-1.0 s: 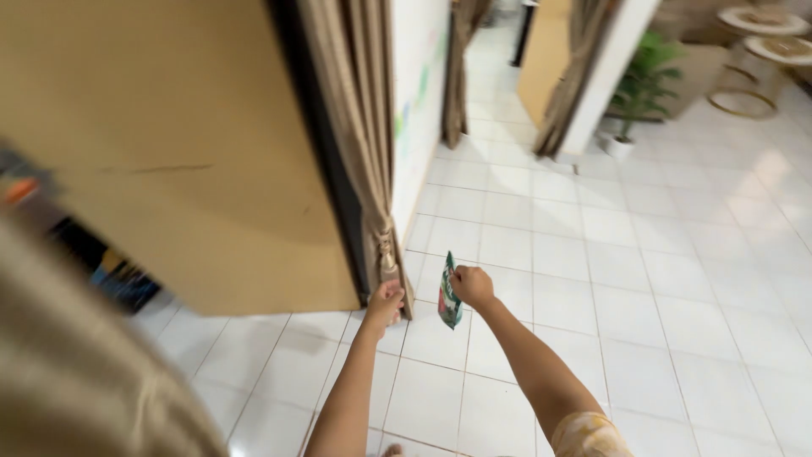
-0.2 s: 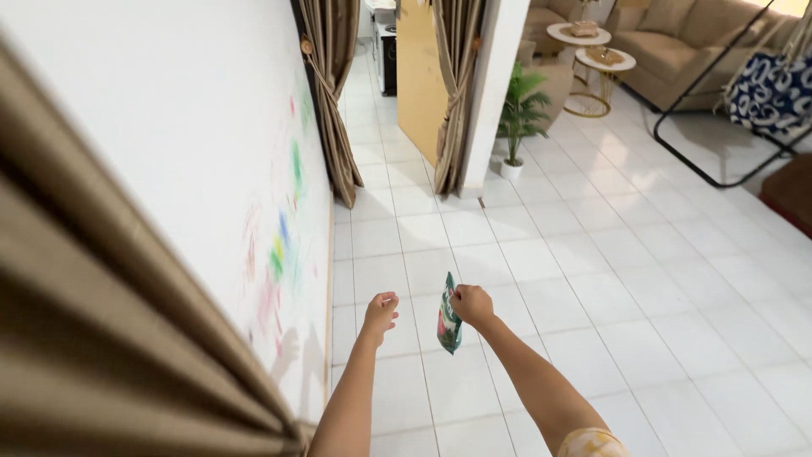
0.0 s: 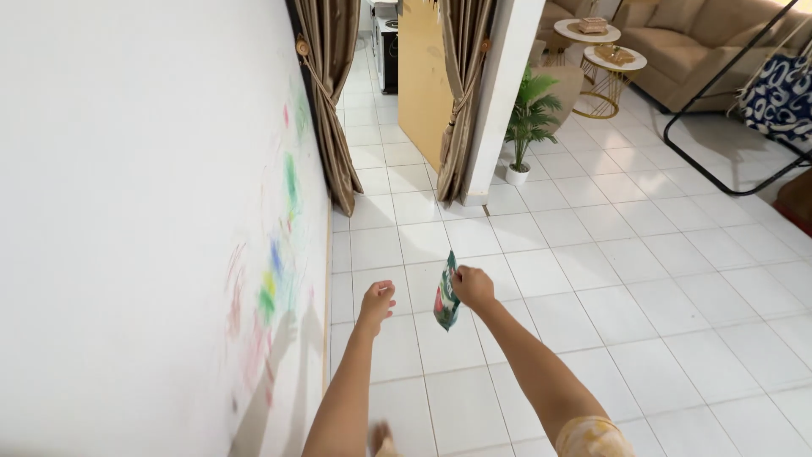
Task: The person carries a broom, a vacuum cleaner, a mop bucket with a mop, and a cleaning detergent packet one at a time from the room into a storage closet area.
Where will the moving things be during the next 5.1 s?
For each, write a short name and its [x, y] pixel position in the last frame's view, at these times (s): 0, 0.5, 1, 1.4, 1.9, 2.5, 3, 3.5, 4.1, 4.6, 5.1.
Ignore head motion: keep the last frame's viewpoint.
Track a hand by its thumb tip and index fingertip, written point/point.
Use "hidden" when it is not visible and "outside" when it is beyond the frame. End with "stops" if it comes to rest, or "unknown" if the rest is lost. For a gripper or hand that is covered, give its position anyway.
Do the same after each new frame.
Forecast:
green detergent packet: [447, 294] [430, 233] [421, 181] [410, 133] [410, 88] [387, 51] [322, 35] [263, 26] [215, 14] [163, 2] [99, 10]
left hand: [393, 288]/[391, 285] [379, 214]/[381, 216] [375, 157]/[375, 162] [379, 115]/[380, 120] [394, 64]/[394, 69] [357, 34]/[357, 40] [297, 28]/[296, 34] [238, 25]/[238, 30] [190, 13]/[190, 20] [140, 7]/[141, 12] [94, 22]/[94, 28]
right hand: [454, 277]/[460, 284] [438, 211]/[442, 216] [425, 155]/[428, 158] [413, 107]/[417, 112] [412, 62]/[414, 65] [384, 29]/[386, 32] [320, 13]/[322, 16] [259, 6]/[262, 8] outside outside outside/[90, 2]

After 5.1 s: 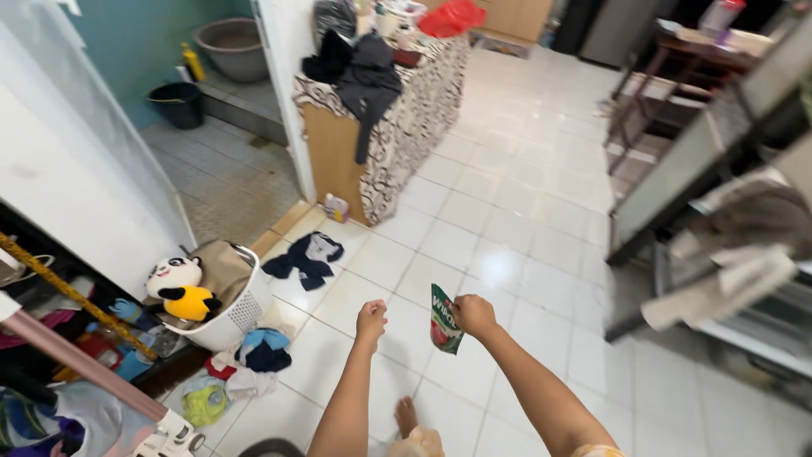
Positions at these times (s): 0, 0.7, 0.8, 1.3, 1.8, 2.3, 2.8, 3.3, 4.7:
green detergent packet: [444, 321] [383, 208] [375, 203] [347, 179] [326, 175] [325, 177] [336, 185] hidden hidden
left hand: [384, 304]/[384, 303] [330, 207]/[330, 210] [323, 201]/[324, 205] [303, 194]/[303, 198] [282, 192]/[284, 196] [275, 198]/[277, 200] [269, 196]/[270, 199] [235, 209]/[235, 212] outside
right hand: [453, 304]/[457, 308] [386, 200]/[389, 203] [375, 189]/[379, 191] [349, 170]/[351, 172] [329, 170]/[333, 172] [328, 172]/[331, 173] [307, 167]/[312, 170] [259, 172]/[257, 174] outside

